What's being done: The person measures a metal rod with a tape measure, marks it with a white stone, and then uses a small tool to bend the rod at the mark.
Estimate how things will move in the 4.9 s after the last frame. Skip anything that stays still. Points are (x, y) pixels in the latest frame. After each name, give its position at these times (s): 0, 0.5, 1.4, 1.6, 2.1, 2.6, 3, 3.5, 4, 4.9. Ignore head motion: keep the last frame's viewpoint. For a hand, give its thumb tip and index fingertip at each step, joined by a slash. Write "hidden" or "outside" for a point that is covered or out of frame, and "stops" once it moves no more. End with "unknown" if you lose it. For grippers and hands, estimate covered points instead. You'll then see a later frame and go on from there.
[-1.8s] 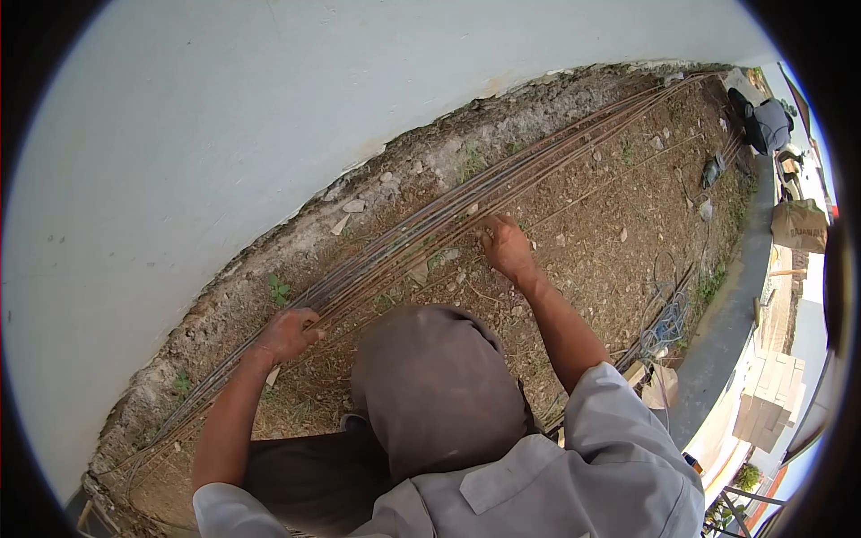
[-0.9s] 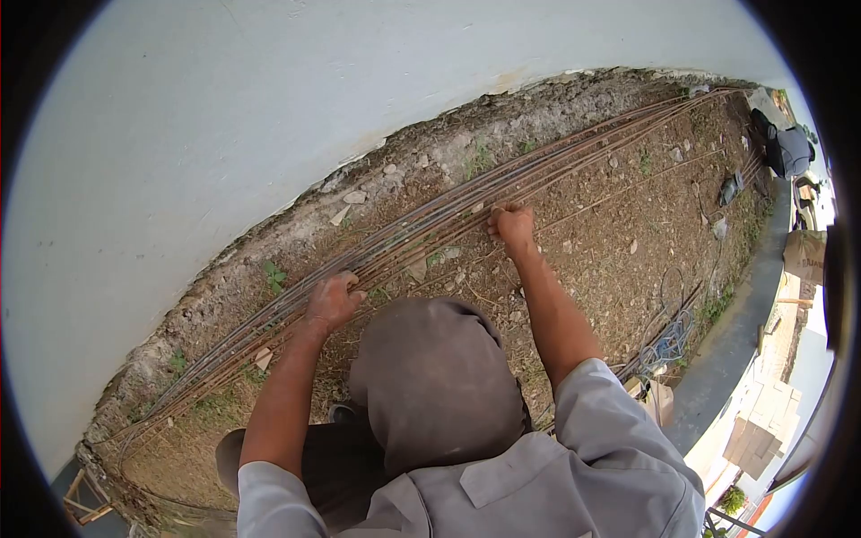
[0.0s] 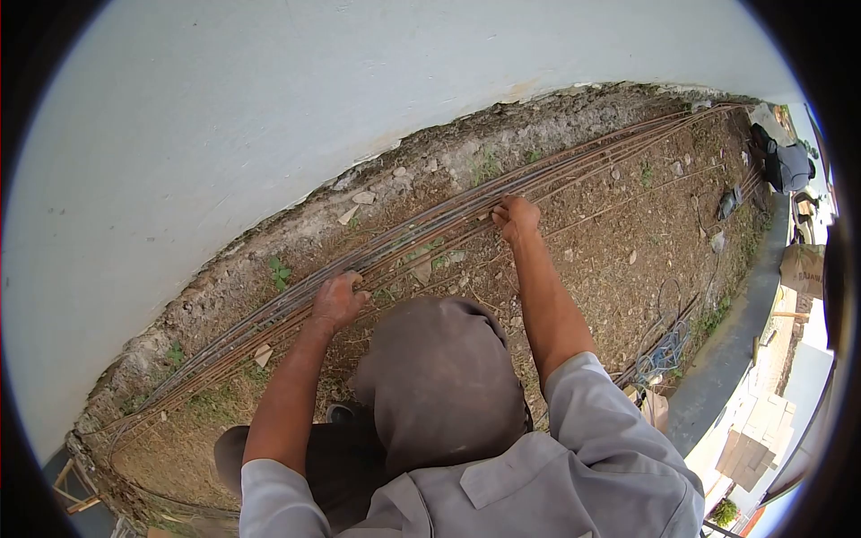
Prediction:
bundle of rusty metal rods: (418, 243) (417, 237) (416, 227) (415, 224) (414, 229) (419, 233) (427, 242) (431, 241) (407, 247) (394, 250)
left hand: (367, 296)/(358, 280) (367, 293)/(358, 279) (361, 280)/(351, 256) (360, 278)/(349, 254) (359, 284)/(351, 257) (371, 278)/(358, 260) (375, 276)/(363, 283) (376, 278)/(362, 283) (372, 281)/(360, 271) (368, 276)/(352, 281)
right hand: (507, 196)/(503, 196) (506, 190)/(509, 194) (504, 178)/(504, 181) (504, 175)/(502, 176) (503, 170)/(507, 179) (509, 174)/(514, 181) (515, 184)/(516, 190) (527, 305)/(533, 285) (526, 300)/(528, 284) (519, 281)/(508, 283)

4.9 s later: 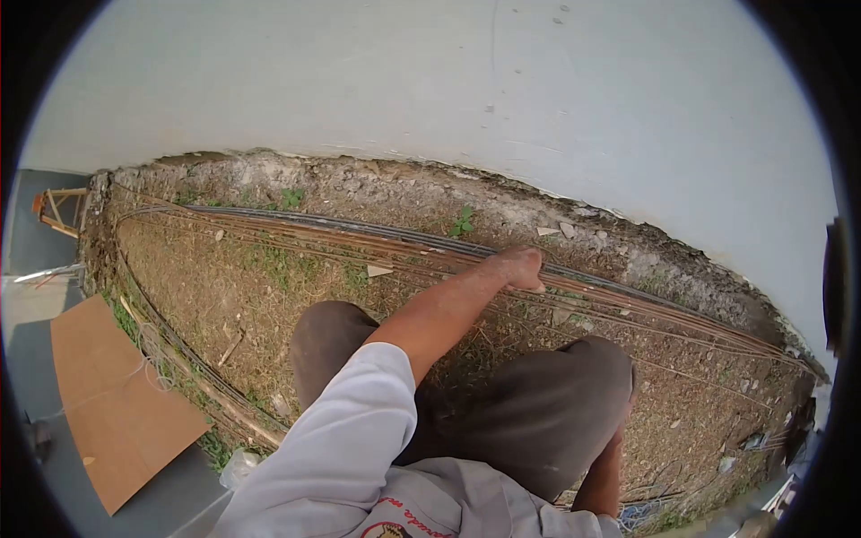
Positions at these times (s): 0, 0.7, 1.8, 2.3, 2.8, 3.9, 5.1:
white marking stone: hidden (642, 323) (634, 330) (601, 307) (598, 304) (601, 298) (601, 298)
left hand: (539, 287)/(521, 280) (540, 287)/(526, 285) (540, 289)/(526, 287) (539, 286)/(525, 283) (538, 283)/(524, 280) (531, 285)/(526, 267) (511, 274)/(512, 247)
right hand: (628, 375)/(614, 371) (637, 327)/(647, 320) (627, 335)/(638, 330) (599, 309)/(600, 309) (597, 307)/(602, 307) (629, 333)/(637, 317) (616, 393)/(649, 350)

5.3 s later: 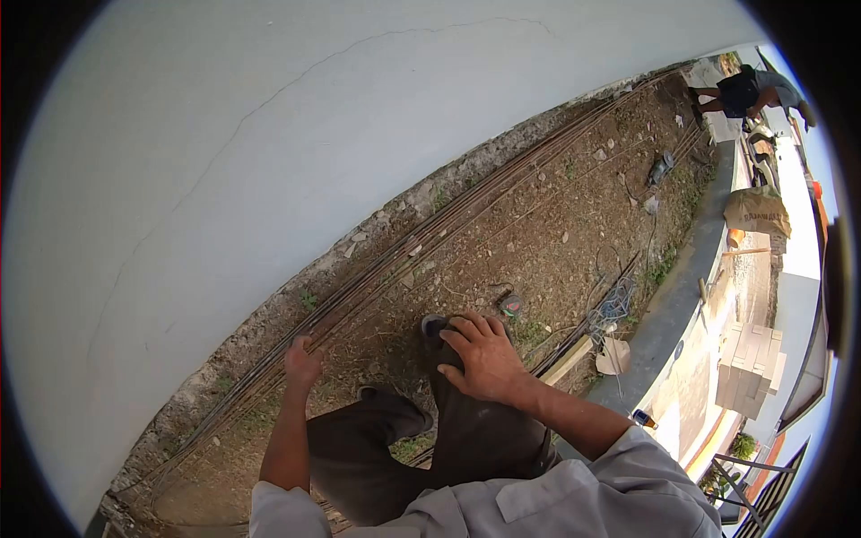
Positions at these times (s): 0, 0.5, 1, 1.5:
left hand: (323, 353)/(309, 341) (316, 492)/(306, 483) outside unknown
right hand: (447, 370)/(447, 332) (527, 439)/(536, 417) (636, 464)/(635, 450) (687, 418)/(682, 413)

